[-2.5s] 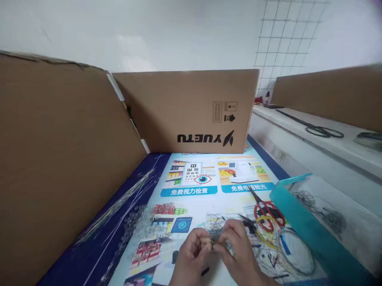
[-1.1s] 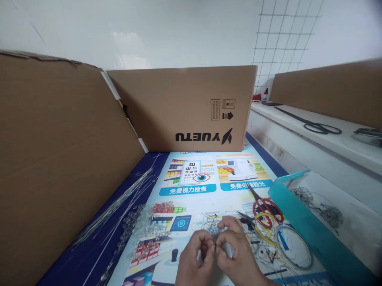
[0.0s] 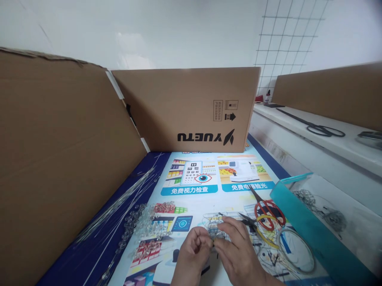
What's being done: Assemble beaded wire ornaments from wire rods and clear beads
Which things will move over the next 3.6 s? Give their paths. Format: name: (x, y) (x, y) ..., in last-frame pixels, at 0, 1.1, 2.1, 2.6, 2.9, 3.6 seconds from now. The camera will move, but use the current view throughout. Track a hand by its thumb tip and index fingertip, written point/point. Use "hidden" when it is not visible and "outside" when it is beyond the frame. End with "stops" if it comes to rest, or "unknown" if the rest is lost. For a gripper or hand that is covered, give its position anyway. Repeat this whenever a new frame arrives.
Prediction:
left hand: (213, 237)/(208, 237) (218, 240)/(214, 239) (215, 239)/(212, 238) (215, 250)/(218, 240) (215, 246)/(219, 241) (216, 249)/(220, 251)
right hand: (225, 245)/(218, 250) (226, 246)/(221, 248) (224, 246)/(216, 247) (227, 245)/(222, 247) (227, 247)/(221, 250) (240, 226)/(234, 228)

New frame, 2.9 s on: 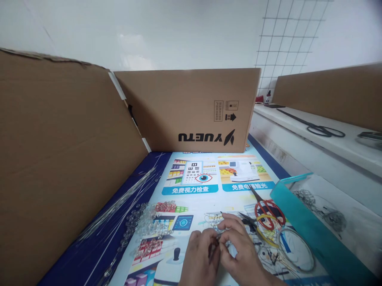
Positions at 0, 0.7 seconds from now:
left hand: (215, 245)/(219, 240) (216, 247)/(220, 249)
right hand: (227, 246)/(222, 248) (240, 225)/(234, 226)

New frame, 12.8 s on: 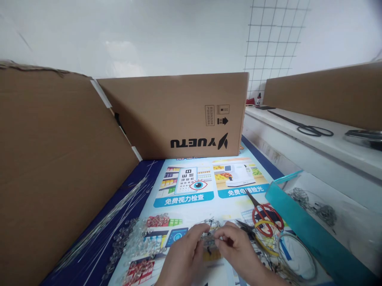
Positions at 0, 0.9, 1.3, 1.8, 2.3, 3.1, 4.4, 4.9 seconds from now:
left hand: (198, 242)/(210, 230) (195, 238)/(201, 242) (201, 246)/(212, 232) (203, 243)/(210, 245) (203, 250)/(209, 258) (203, 251)/(209, 249) (213, 252)/(212, 255) (212, 253)/(215, 255)
right hand: (221, 241)/(214, 243) (222, 244)/(219, 248) (221, 245)/(218, 250) (221, 245)/(218, 248) (223, 247)/(222, 249) (224, 250)/(219, 257) (221, 253)/(220, 261) (222, 252)/(221, 262)

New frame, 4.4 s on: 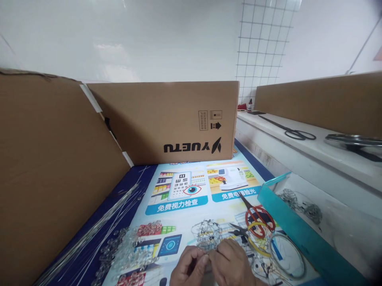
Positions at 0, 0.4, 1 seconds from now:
right hand: (214, 256)/(214, 265) (215, 256)/(214, 266) (224, 243)/(222, 244)

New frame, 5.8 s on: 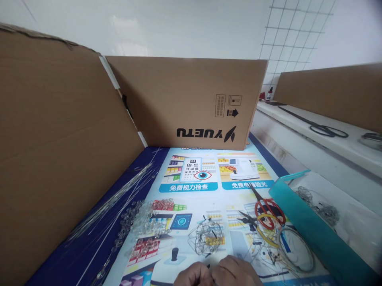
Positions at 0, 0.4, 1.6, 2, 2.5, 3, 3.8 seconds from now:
beaded wire ornament: (208, 237) (208, 237) (214, 220) (214, 222) (211, 222) (212, 221) (215, 224)

